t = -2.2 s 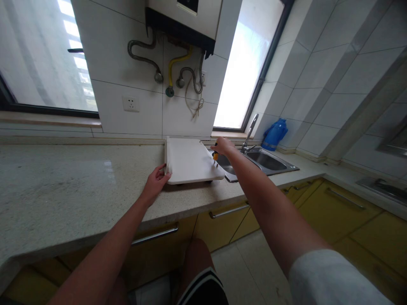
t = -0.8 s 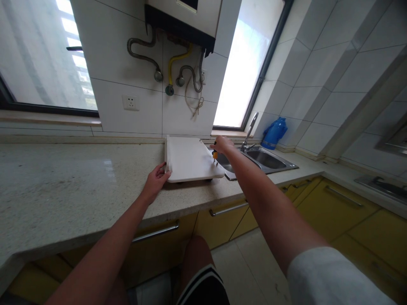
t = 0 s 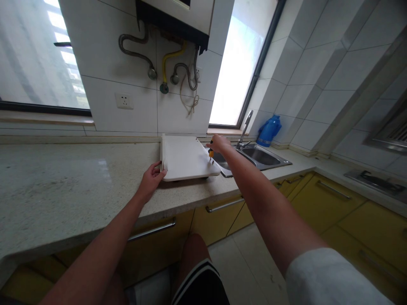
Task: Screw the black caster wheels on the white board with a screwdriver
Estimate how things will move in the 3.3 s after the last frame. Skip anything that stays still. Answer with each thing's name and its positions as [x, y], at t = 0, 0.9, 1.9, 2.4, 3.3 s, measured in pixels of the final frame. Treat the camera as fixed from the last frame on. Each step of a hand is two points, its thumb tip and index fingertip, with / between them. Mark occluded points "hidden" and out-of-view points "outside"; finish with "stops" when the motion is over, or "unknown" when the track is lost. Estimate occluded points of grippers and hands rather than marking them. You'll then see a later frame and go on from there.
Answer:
yellow and black screwdriver: [211, 153] [213, 154] [214, 153] [211, 153] [224, 130]
right hand: [207, 145]/[213, 142] [210, 146]/[216, 144] [210, 144]/[216, 142] [206, 145]/[212, 141] [222, 124]/[230, 123]

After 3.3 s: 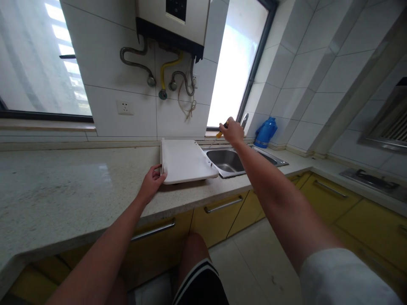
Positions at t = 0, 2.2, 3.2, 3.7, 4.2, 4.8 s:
yellow and black screwdriver: [220, 133] [221, 181] [221, 181] [221, 181] [221, 181] [213, 175]
left hand: [169, 173]/[162, 166] [168, 175]/[160, 166] [168, 175]/[160, 166] [168, 175]/[160, 167] [167, 175]/[160, 167] [145, 173]/[145, 168]
right hand: [218, 128]/[225, 126] [144, 272]/[142, 262] unknown

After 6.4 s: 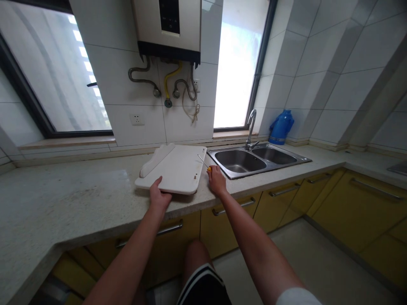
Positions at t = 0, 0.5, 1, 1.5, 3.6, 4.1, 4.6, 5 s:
white board with black caster wheels: [174, 168] [169, 171] [109, 181] [0, 201] [137, 211] [147, 208] [162, 196] [168, 191]
yellow and black screwdriver: [209, 170] [214, 167] [215, 167] [197, 169] hidden hidden hidden [210, 220]
left hand: [164, 175]/[162, 171] [155, 182]/[151, 174] [90, 226]/[78, 210] outside [124, 276]/[152, 218] [160, 237]/[178, 213] [186, 219]/[195, 208] [191, 217]/[196, 207]
right hand: [204, 173]/[209, 168] [208, 168]/[213, 166] [210, 165]/[214, 164] [184, 161]/[182, 165] unknown

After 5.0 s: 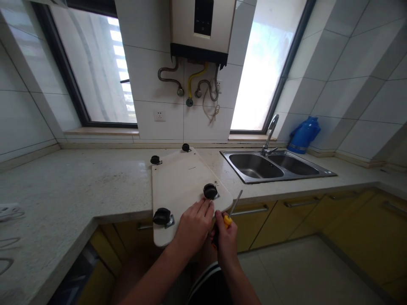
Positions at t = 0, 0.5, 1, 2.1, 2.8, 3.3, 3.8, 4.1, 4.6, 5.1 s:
white board with black caster wheels: [186, 186] [191, 176] [190, 173] [171, 176] [167, 172] stops
yellow and black screwdriver: [227, 220] [236, 183] [239, 174] [191, 134] [141, 131] [145, 141] stops
left hand: [208, 214]/[213, 205] [157, 175]/[155, 169] [157, 164]/[153, 165] [133, 167]/[127, 163] [135, 160]/[134, 156] stops
right hand: [217, 206]/[215, 220] [227, 180]/[228, 186] [229, 171]/[230, 175] [186, 135]/[190, 133] [137, 124]/[144, 115] [141, 130]/[143, 127] [141, 131]/[144, 127] stops

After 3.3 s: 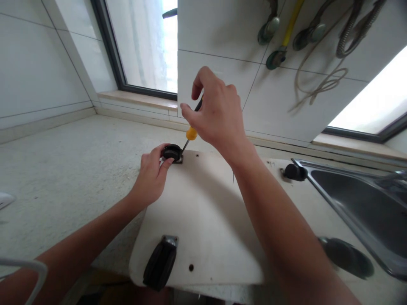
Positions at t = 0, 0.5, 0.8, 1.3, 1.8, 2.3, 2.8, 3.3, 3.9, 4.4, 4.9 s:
right hand: [190, 106]/[196, 98] [189, 106]/[197, 99] [190, 103]/[198, 98] [191, 103]/[200, 102] [194, 101]/[202, 102] [178, 106]/[184, 107] [183, 111]/[192, 103] [179, 107]/[193, 106] [182, 119]/[180, 108] [183, 102]/[186, 105] [182, 97]/[181, 100]

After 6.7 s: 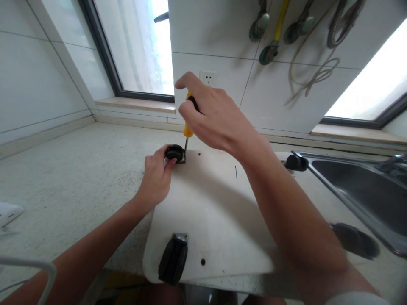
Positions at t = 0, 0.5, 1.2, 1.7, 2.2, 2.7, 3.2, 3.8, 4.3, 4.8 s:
right hand: [184, 97]/[183, 103] [184, 95]/[183, 98] [184, 95]/[185, 99] [185, 96]/[188, 102] [179, 99]/[196, 107] [183, 94]/[191, 98] [192, 101]/[190, 86] stops

